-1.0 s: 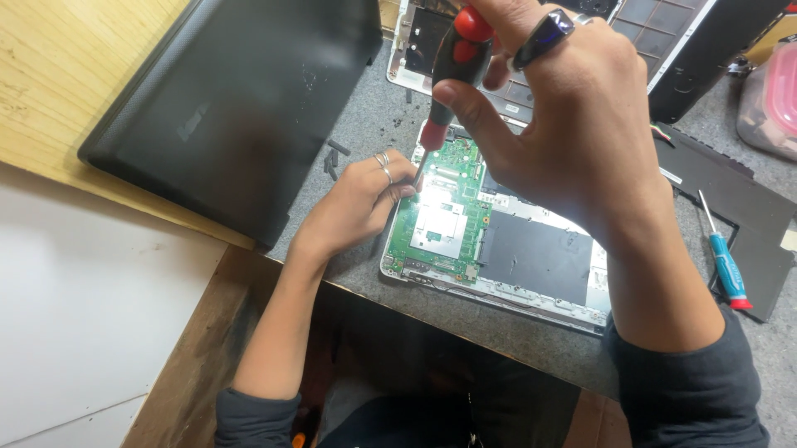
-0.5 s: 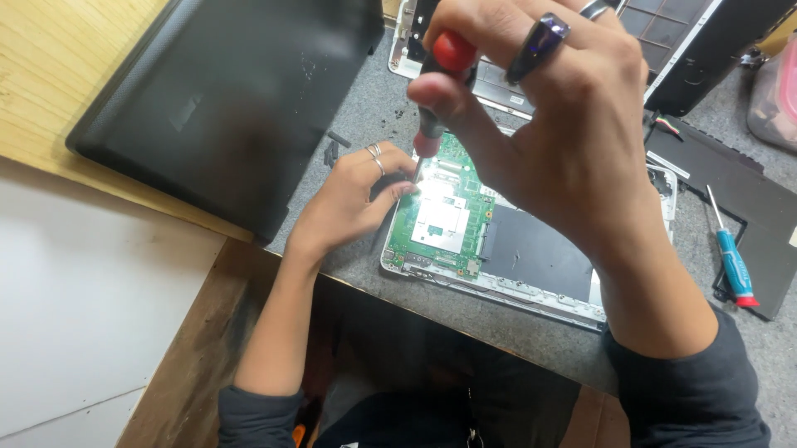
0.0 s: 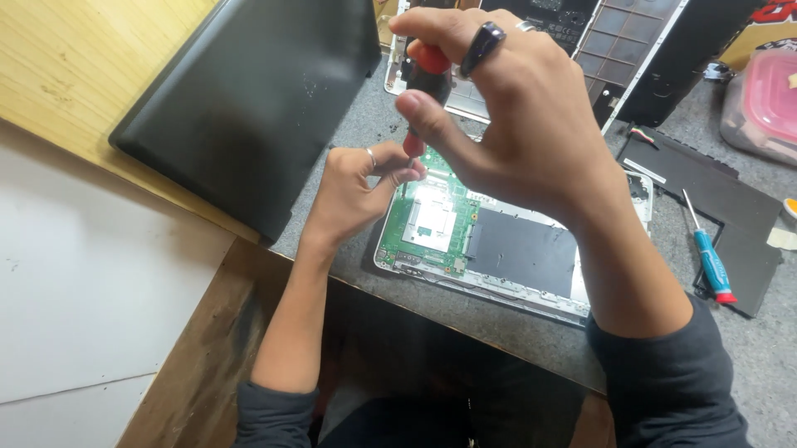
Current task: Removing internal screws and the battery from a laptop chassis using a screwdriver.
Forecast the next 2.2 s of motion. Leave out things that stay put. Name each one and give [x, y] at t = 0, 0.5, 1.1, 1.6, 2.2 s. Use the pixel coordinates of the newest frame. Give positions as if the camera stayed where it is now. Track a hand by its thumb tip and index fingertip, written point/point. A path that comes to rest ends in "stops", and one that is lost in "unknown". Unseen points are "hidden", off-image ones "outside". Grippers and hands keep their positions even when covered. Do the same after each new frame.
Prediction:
red and black screwdriver: [420, 119] [416, 136] [421, 120] [419, 111] [412, 121]
left hand: [418, 169]/[421, 171] [425, 178]/[407, 178] [417, 170]/[424, 159] [395, 170]/[398, 166] [394, 177]/[393, 166]
right hand: [404, 96]/[400, 27] [410, 118]/[371, 73] [416, 95]/[404, 62] [361, 119]/[381, 43] [410, 126]/[379, 100]

